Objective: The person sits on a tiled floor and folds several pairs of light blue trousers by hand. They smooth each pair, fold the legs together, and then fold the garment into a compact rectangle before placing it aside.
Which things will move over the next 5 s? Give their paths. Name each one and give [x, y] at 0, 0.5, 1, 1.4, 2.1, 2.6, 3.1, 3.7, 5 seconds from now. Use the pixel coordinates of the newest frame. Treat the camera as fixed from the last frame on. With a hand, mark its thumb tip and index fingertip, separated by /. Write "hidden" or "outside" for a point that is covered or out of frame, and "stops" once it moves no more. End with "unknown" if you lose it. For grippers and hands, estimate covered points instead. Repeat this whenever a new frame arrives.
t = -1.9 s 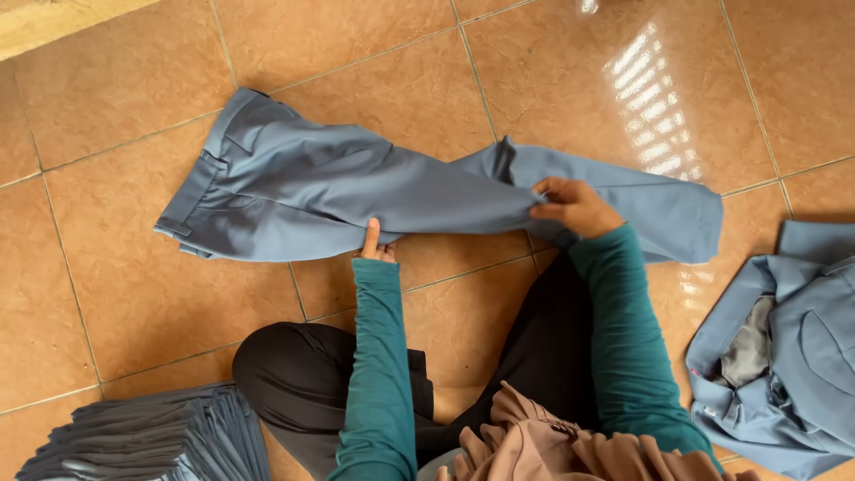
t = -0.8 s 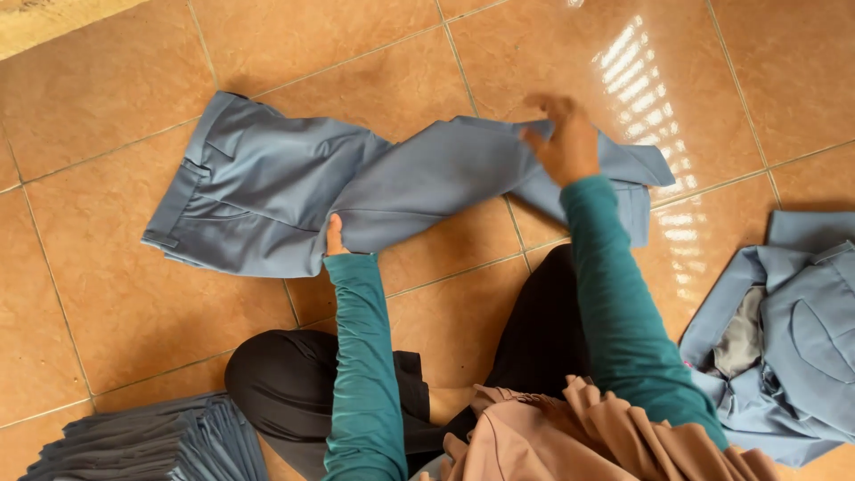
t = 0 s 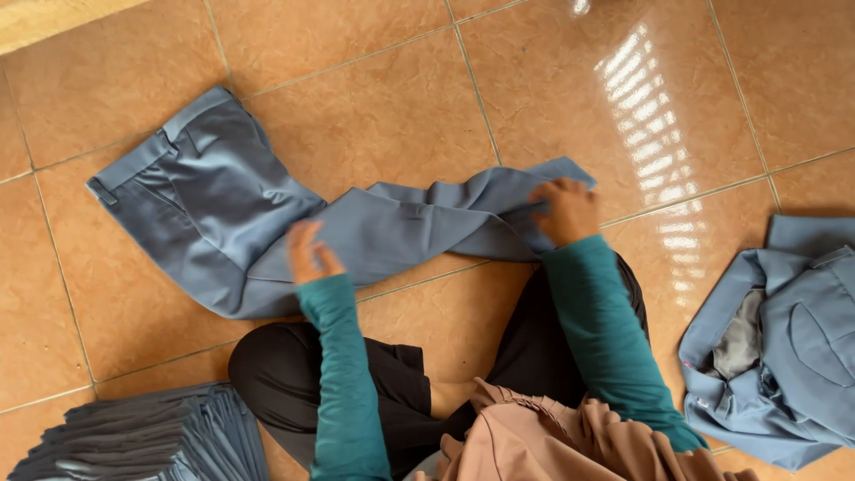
light blue trousers: [334, 238] [321, 245] [341, 235] [323, 235] [315, 214] [331, 216] [355, 216] [344, 208] [399, 210]
left hand: [316, 248]/[318, 223] [400, 212]/[392, 210] [357, 188]/[345, 190] [293, 205]/[279, 204] [383, 200]/[367, 178] [426, 218]/[415, 199] [351, 167]/[338, 155] [321, 149]/[314, 141] [459, 234]/[456, 214]
right hand: [537, 216]/[536, 202] [569, 193]/[560, 177] [508, 236]/[525, 222] [516, 210]/[516, 191] [517, 192]/[547, 182] [563, 167]/[571, 155] [550, 181]/[562, 178] [568, 183]/[570, 179] [647, 152]/[650, 143]

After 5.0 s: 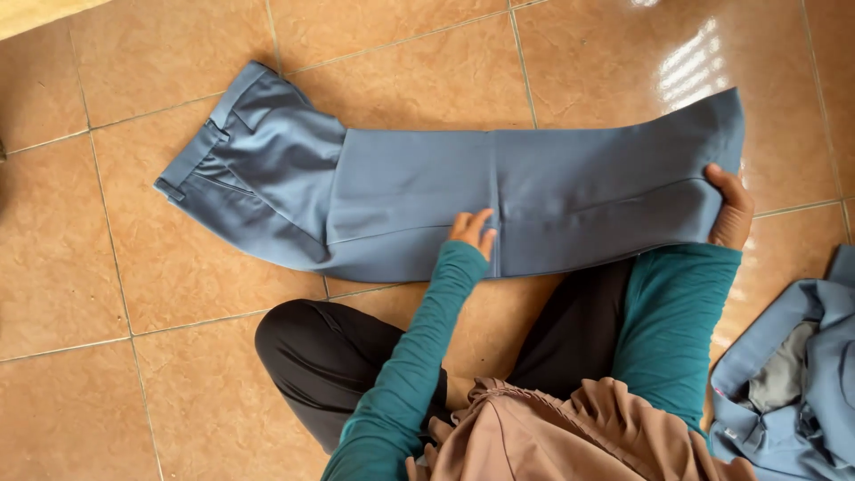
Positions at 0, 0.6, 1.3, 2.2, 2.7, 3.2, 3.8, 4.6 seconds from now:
light blue trousers: [434, 200] [472, 184] [405, 185] [500, 213] [448, 214] [451, 212] [449, 211] [449, 220]
left hand: [490, 232]/[490, 211] [581, 212]/[583, 190] [424, 218]/[402, 208] [494, 279]/[504, 250] [517, 312]/[510, 323] [381, 233]/[363, 225] [376, 231]/[342, 222] [393, 254]/[370, 249]
right hand: [708, 168]/[712, 159] [667, 184]/[674, 133] [580, 183]/[600, 177] [642, 206]/[648, 156] [452, 214]/[451, 206] [486, 235]/[483, 228] [474, 261]/[477, 240] [453, 335]/[458, 269]

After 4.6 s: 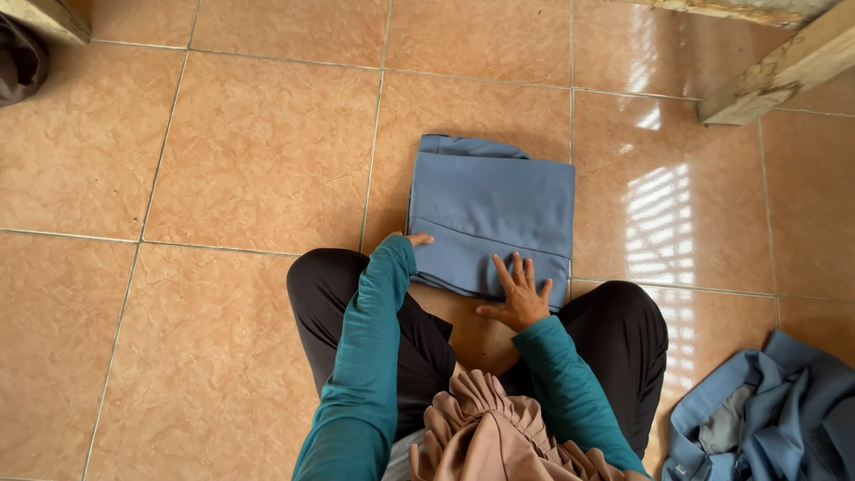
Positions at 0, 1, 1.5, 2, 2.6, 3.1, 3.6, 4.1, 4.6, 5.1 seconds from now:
light blue trousers: [492, 218] [471, 198] [471, 197] [476, 196] [478, 203] [481, 198] [483, 191] stops
left hand: [430, 237]/[400, 234] [516, 173]/[494, 143] [395, 220]/[375, 209] [377, 218]/[377, 228] [413, 189]/[390, 189] [416, 171]/[400, 172] [417, 175]/[398, 160] [395, 245]/[392, 239] [390, 249]/[392, 249] [402, 247]/[390, 245]
right hand: [475, 312]/[494, 256] [503, 271]/[521, 245] [525, 278]/[526, 276] [541, 274]/[548, 276] [541, 220]/[550, 220] [548, 204]/[555, 198] [560, 198]/[567, 190] [547, 285]/[547, 275] stops

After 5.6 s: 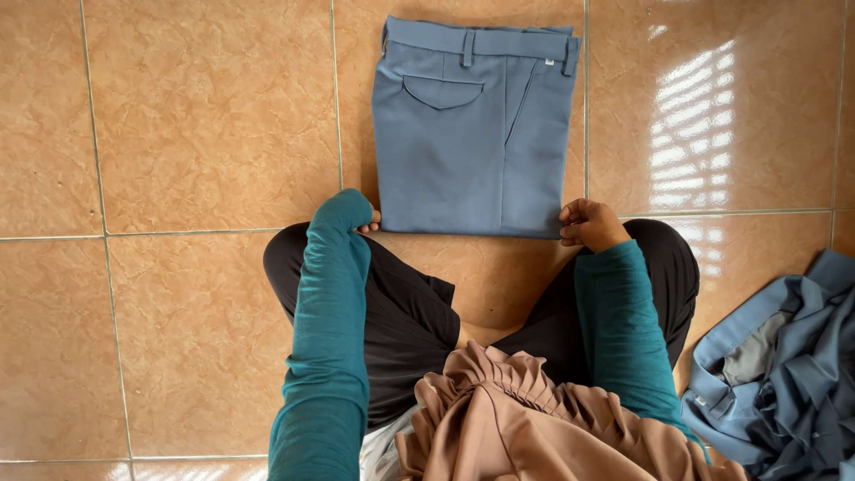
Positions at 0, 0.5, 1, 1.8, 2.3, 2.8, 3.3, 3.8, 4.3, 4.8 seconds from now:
light blue trousers: [474, 131] [473, 135] [473, 135] [487, 135] [366, 158] [182, 294] [187, 302] [179, 309] [274, 198] [274, 198]
left hand: [381, 221]/[375, 233] [364, 199]/[357, 204] [452, 166]/[442, 133] [433, 167]/[400, 163] [302, 117]/[276, 127] [130, 314]/[106, 317] [159, 314]/[95, 313] [265, 202]/[236, 188] [288, 190]/[267, 174] [430, 158]/[419, 139]
right hand: [563, 234]/[562, 220] [564, 201]/[571, 188] [494, 179]/[516, 149] [527, 161]/[557, 146] [391, 173]/[416, 119] [257, 327]/[240, 310] [273, 342]/[259, 326] [303, 198]/[308, 165] [336, 196]/[341, 160] [478, 177]/[495, 146]

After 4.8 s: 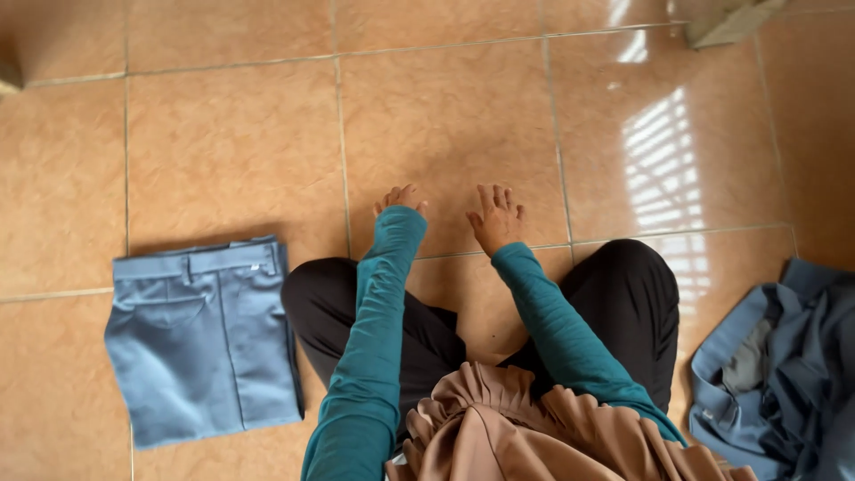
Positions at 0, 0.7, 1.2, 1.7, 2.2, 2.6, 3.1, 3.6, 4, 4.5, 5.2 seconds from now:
light blue trousers: hidden outside outside outside [822, 349] [775, 249] [747, 222] [803, 214] [780, 187] [769, 187] [725, 181]
left hand: [424, 201]/[414, 186] [654, 221]/[657, 208] [771, 341]/[770, 327] [698, 294]/[685, 273] [645, 186]/[627, 180] [691, 214]/[658, 174] [654, 235]/[643, 204] [643, 232]/[655, 203] [640, 203]/[632, 190] [631, 195]/[615, 192] [626, 167]/[611, 186]
right hand: [468, 213]/[480, 186] [690, 231]/[692, 222] outside [772, 264]/[784, 257] [830, 297]/outside [837, 235]/[849, 232] [849, 245]/outside [824, 254]/outside [743, 212]/[744, 183] [728, 206]/[737, 191] [627, 189]/[629, 171]

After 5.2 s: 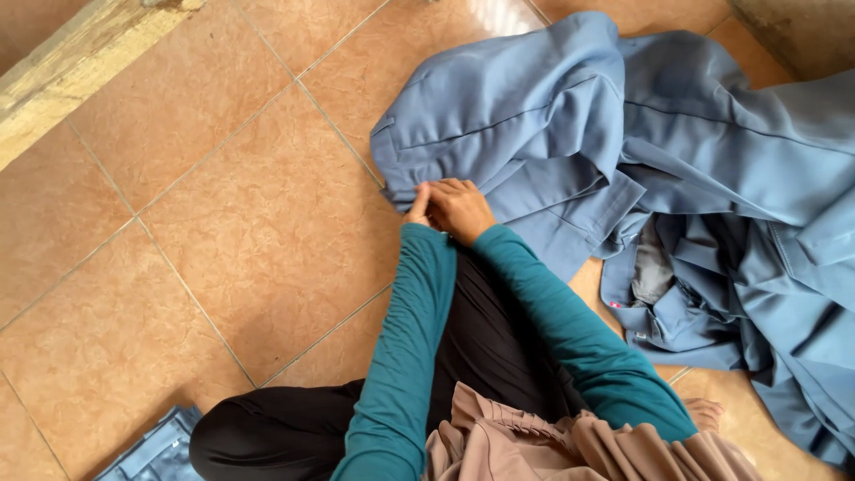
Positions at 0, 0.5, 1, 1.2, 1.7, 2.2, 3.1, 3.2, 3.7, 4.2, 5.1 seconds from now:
light blue trousers: [514, 134] [432, 162] [382, 198] [366, 200] [327, 237] [290, 264] [241, 296] [231, 302] [226, 303] [235, 301] [297, 259]
left hand: [427, 170]/[444, 181] [277, 268]/[299, 275] [287, 309]/[309, 296] [306, 250]/[338, 266] [272, 317]/[228, 324] [272, 305]/[310, 323] [255, 323]/[211, 331] [288, 297]/[269, 280] [293, 288]/[278, 271] [294, 292]/[280, 273] [390, 252]/[381, 226]
right hand: [434, 195]/[421, 182] [409, 225]/[370, 203] [361, 265]/[331, 253] [361, 279]/[327, 252] [382, 271]/[336, 248] [375, 279]/[342, 270] [418, 188]/[429, 160] [417, 189]/[430, 161] [409, 187]/[416, 181] [411, 199]/[433, 180] [447, 179]/[430, 150]

